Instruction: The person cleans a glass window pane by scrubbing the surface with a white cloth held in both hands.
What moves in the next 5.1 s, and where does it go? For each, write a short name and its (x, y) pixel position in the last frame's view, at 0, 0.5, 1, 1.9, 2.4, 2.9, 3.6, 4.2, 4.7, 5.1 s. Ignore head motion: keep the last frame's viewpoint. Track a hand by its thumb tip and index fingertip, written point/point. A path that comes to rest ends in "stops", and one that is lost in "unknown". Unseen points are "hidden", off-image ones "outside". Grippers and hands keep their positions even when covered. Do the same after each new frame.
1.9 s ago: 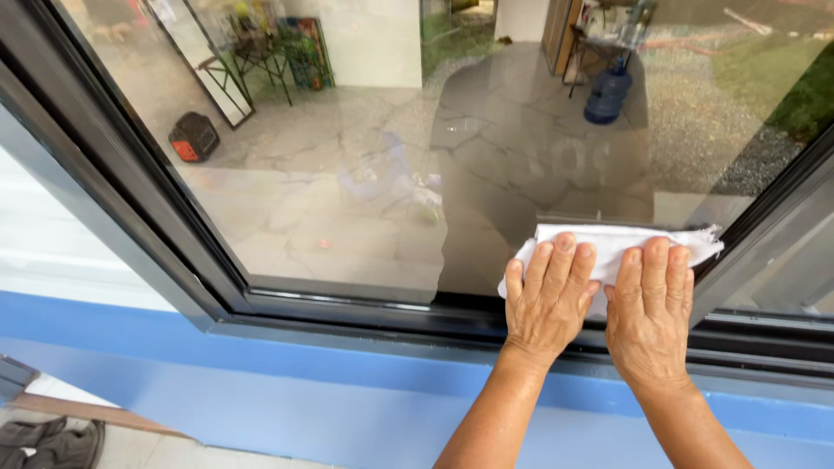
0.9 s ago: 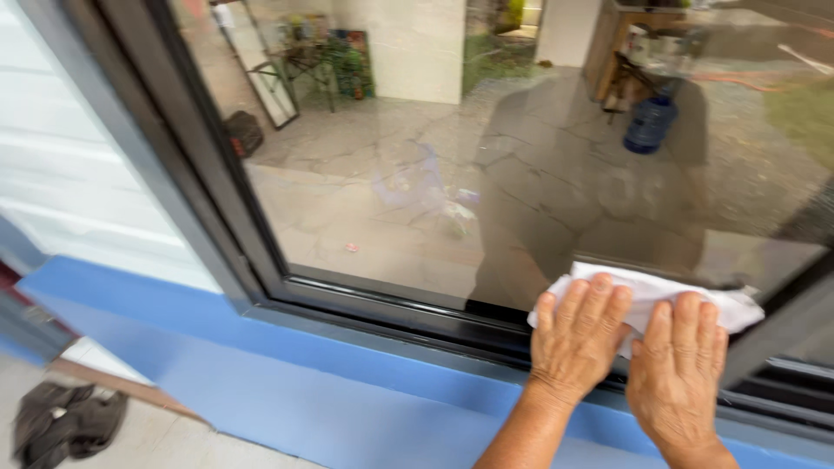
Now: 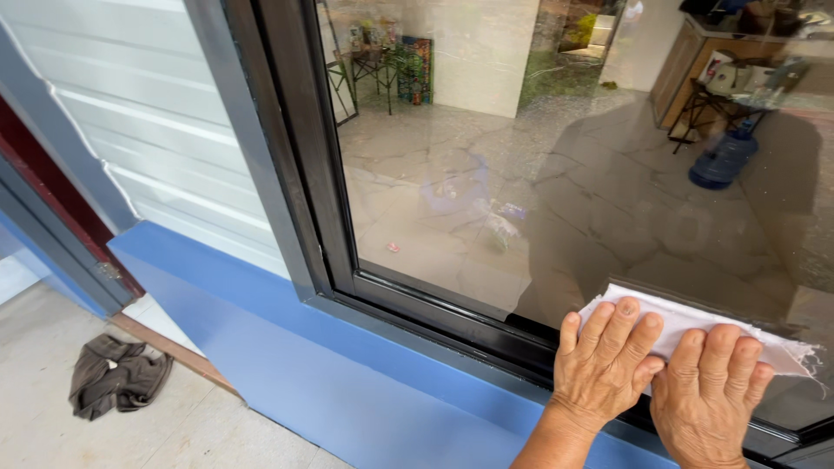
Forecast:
white cloth: (688, 330) (680, 338) (689, 341) (585, 307) (491, 280) (454, 263) (438, 258) (421, 241) (418, 195) (416, 196)
left hand: (660, 367)/(655, 319) (651, 368)/(648, 320) (670, 405)/(701, 365) (547, 345)/(558, 317) (447, 285)/(470, 267) (429, 276)/(434, 247) (415, 290)/(414, 254) (414, 291)/(406, 245) (407, 244)/(402, 185) (413, 236)/(408, 183)
right hand: (661, 366)/(699, 333) (646, 362)/(666, 330) (645, 365)/(700, 361) (564, 323)/(561, 296) (472, 298)/(479, 277) (443, 280)/(448, 263) (414, 286)/(428, 257) (405, 259)/(405, 229) (405, 229)/(413, 187) (414, 227)/(415, 195)

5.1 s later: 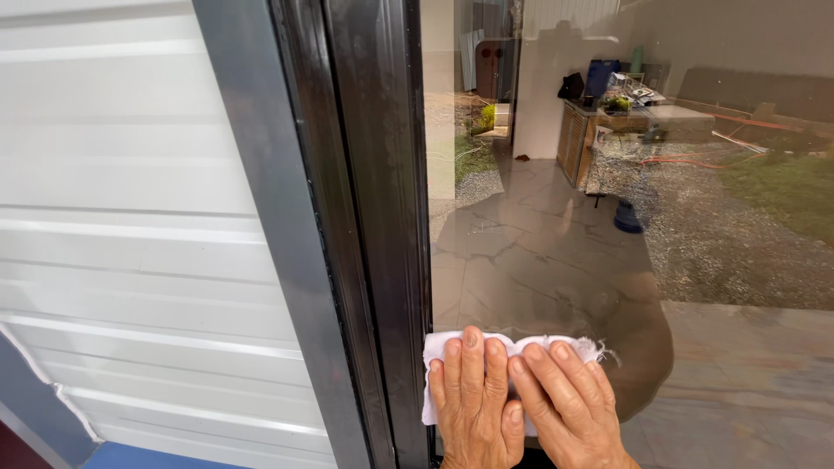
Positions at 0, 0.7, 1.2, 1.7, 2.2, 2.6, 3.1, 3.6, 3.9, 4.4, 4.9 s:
white cloth: (511, 362) (511, 370) (627, 369) (744, 348) outside outside outside outside outside outside outside
left hand: (517, 408)/(492, 346) (526, 391)/(488, 348) (642, 398)/(604, 345) (768, 386)/(728, 326) outside outside outside outside outside outside outside
right hand: (528, 404)/(514, 363) (533, 398)/(528, 358) (648, 398)/(651, 361) (767, 392)/(772, 342) outside outside outside outside outside outside outside

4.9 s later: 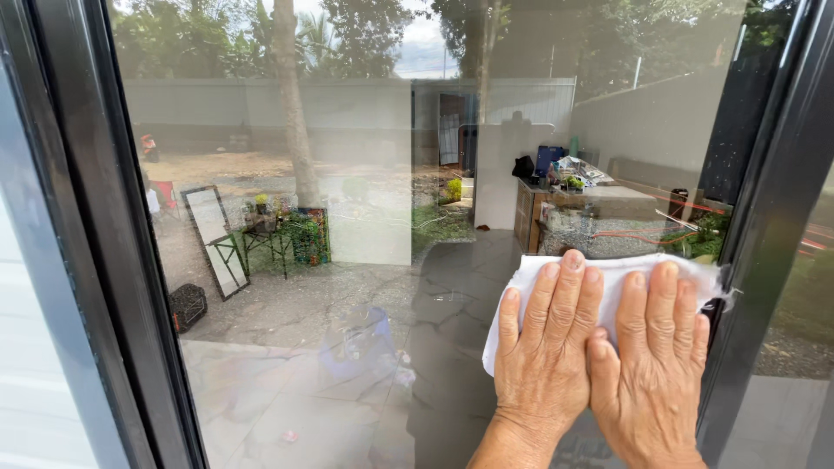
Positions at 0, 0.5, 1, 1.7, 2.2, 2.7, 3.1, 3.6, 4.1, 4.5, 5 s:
white cloth: (606, 297) (587, 298) (424, 275) (221, 217) (220, 211) (221, 167) (316, 156) (506, 139) (613, 126) (616, 126) (633, 101)
left hand: (598, 330)/(593, 274) (582, 333)/(572, 273) (425, 292)/(410, 235) (234, 229)/(205, 174) (233, 220)/(195, 163) (237, 175)/(189, 111) (339, 161)/(284, 88) (524, 148)/(491, 62) (627, 139)/(608, 50) (615, 142)/(606, 60) (634, 114)/(620, 31)
right hand: (602, 341)/(637, 280) (587, 349)/(616, 281) (427, 324)/(449, 248) (230, 257)/(234, 188) (222, 237)/(223, 172) (239, 186)/(217, 126) (335, 176)/(326, 116) (524, 167)/(529, 106) (640, 150)/(662, 81) (632, 136)/(673, 74) (652, 106)/(691, 35)

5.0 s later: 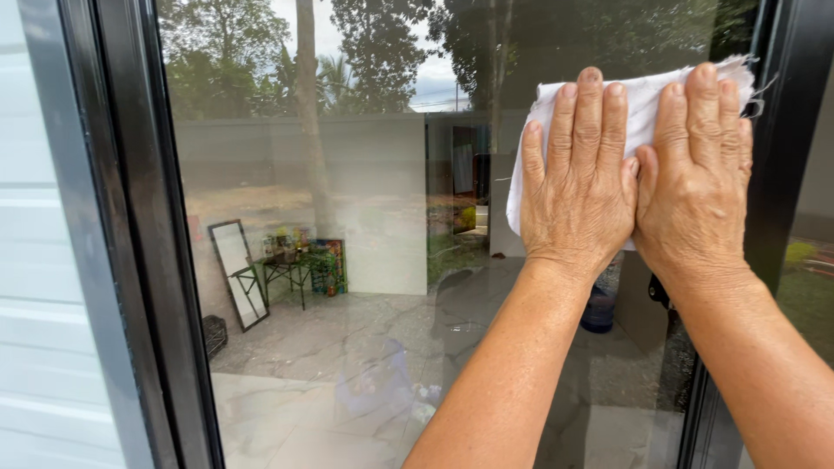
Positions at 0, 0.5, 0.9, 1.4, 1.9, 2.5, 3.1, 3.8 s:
white cloth: (631, 143) (638, 129) (636, 126) (541, 121) (365, 126) (264, 125) stops
left hand: (633, 154)/(613, 87) (640, 144)/(623, 75) (634, 138)/(615, 70) (537, 136)/(510, 69) (363, 138)/(328, 75) (261, 135)/(223, 78) (270, 135)/(224, 78) (270, 137)/(229, 79)
right hand: (648, 148)/(677, 88) (655, 136)/(685, 76) (650, 133)/(682, 74) (549, 131)/(576, 71) (372, 136)/(380, 79) (274, 134)/(272, 80) stops

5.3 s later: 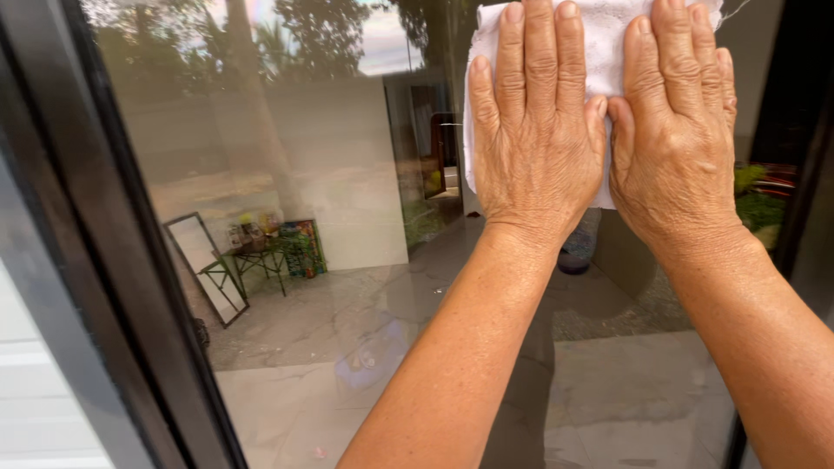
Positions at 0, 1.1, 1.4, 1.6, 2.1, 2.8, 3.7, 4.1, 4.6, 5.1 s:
white cloth: (599, 78) (692, 127) (699, 138) (700, 170) (629, 206) (431, 240) (300, 267) (303, 267) (302, 270) (311, 323)
left hand: (598, 97)/(563, 9) (684, 153)/(677, 71) (688, 156)/(683, 87) (689, 184)/(681, 121) (624, 229)/(601, 167) (425, 265)/(398, 206) (296, 286)/(266, 232) (312, 291)/(278, 236) (307, 300)/(281, 242) (311, 346)/(285, 294)
right hand: (613, 96)/(637, 25) (716, 150)/(742, 81) (716, 134)/(755, 58) (715, 181)/(750, 101) (639, 220)/(666, 139) (427, 258)/(450, 185) (298, 278)/(313, 217) (303, 285)/(314, 222) (296, 297)/(317, 227) (315, 337)/(325, 280)

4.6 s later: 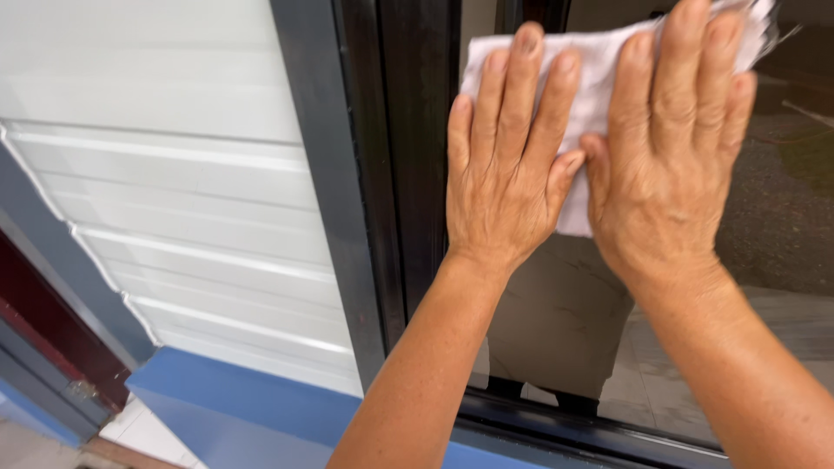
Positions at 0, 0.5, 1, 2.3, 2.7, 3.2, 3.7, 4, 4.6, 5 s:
white cloth: (594, 109) (566, 183) (593, 197) outside outside outside outside outside outside outside
left hand: (585, 151)/(565, 67) (557, 209)/(540, 141) (595, 225)/(575, 155) outside outside outside outside outside outside outside
right hand: (587, 142)/(637, 48) (565, 201)/(601, 130) (600, 218)/(630, 151) outside outside outside outside outside outside outside

